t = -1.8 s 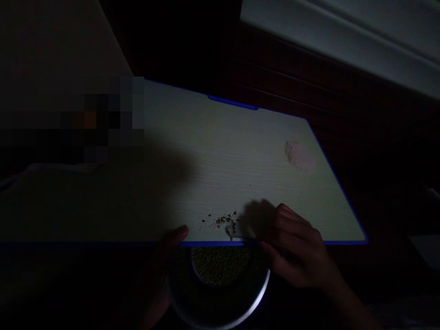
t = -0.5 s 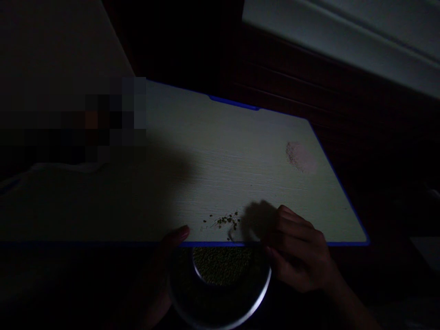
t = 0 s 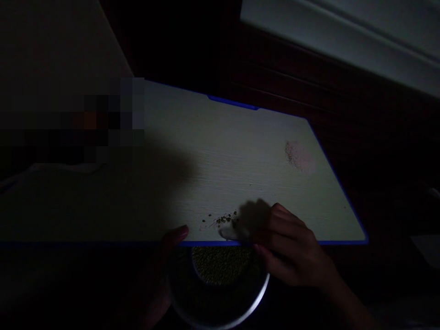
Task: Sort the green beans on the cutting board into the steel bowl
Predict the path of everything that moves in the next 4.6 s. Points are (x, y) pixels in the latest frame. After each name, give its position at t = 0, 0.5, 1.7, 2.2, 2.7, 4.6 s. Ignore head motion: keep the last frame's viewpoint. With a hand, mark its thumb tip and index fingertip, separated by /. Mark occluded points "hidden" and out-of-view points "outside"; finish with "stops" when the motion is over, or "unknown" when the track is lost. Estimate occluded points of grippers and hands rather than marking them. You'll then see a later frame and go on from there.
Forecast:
small metal spoon: (236, 237) (245, 227) (242, 225) (244, 234) (250, 236) (249, 227)
right hand: (257, 247)/(253, 248) (267, 237)/(261, 242) (260, 233)/(257, 235) (263, 239)/(260, 244) (268, 242)/(268, 251) (269, 236)/(266, 242)

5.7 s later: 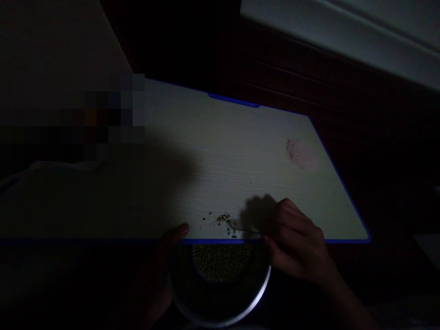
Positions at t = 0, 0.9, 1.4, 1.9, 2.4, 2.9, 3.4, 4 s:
right hand: (265, 236)/(261, 241) (268, 241)/(266, 250) (267, 243)/(266, 250) (264, 242)/(261, 248) stops

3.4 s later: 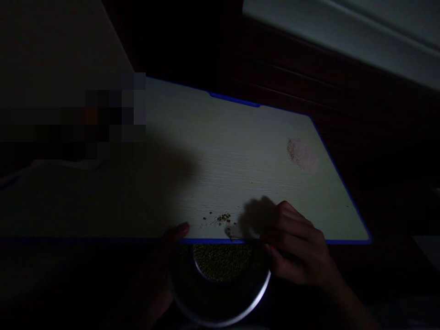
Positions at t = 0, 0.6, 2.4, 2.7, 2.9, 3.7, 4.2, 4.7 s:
small metal spoon: (245, 238) (240, 237) (240, 240) (246, 234) (243, 239) (250, 208) (243, 225) (245, 233)
left hand: (182, 244)/(185, 231) (185, 243)/(186, 230) (185, 245)/(184, 233) (182, 244)/(186, 233) (186, 246)/(185, 230) (182, 244)/(183, 232) (188, 246)/(188, 229) (188, 250)/(188, 230)
right hand: (264, 245)/(261, 251) (262, 244)/(259, 250) (262, 248)/(259, 252) (268, 244)/(266, 251) (262, 246)/(264, 255) (269, 219)/(269, 226) (261, 231)/(260, 239) (264, 235)/(260, 243)

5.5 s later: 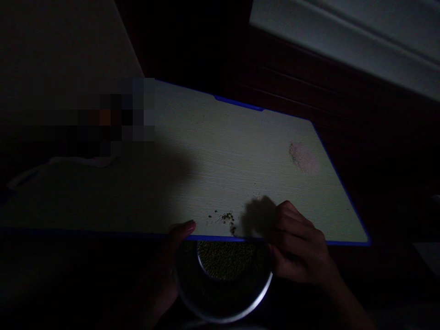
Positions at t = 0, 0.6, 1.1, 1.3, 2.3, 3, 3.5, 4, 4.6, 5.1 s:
small metal spoon: (250, 237) (250, 218) (250, 227) (248, 231) (250, 231) (247, 236) (245, 237) (249, 221) (249, 224) (248, 220)
right hand: (268, 244)/(268, 252) (267, 226)/(271, 237) (267, 231)/(266, 240) (266, 235)/(266, 243) (268, 237)/(267, 245) (266, 241)/(264, 250) (266, 244)/(264, 251) (265, 228)/(267, 239) stops

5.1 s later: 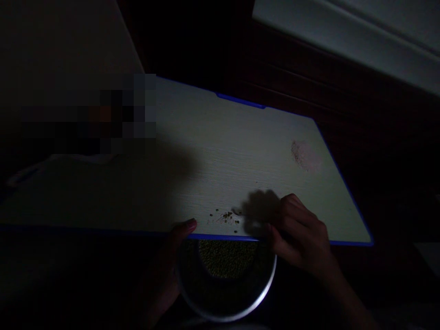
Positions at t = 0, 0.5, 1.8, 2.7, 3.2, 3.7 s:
small metal spoon: (250, 218) (250, 229) (249, 234) (247, 235) (248, 235) (253, 208)
right hand: (267, 225)/(271, 235) (268, 233)/(267, 243) (266, 241)/(267, 249) (265, 241)/(263, 247) (267, 242)/(267, 249) (268, 218)/(270, 227)

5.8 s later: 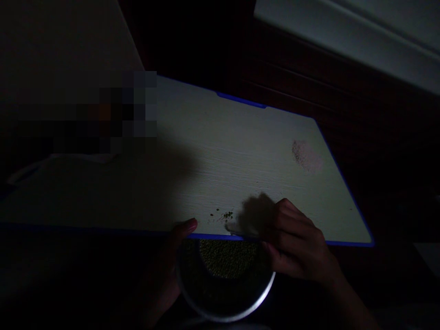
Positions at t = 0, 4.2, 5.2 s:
small metal spoon: (244, 234) (246, 223) (247, 223)
steel bowl of green beans: (226, 270) hidden (213, 273)
right hand: (262, 242)/(261, 247) (266, 233)/(259, 237) (265, 232)/(257, 233)

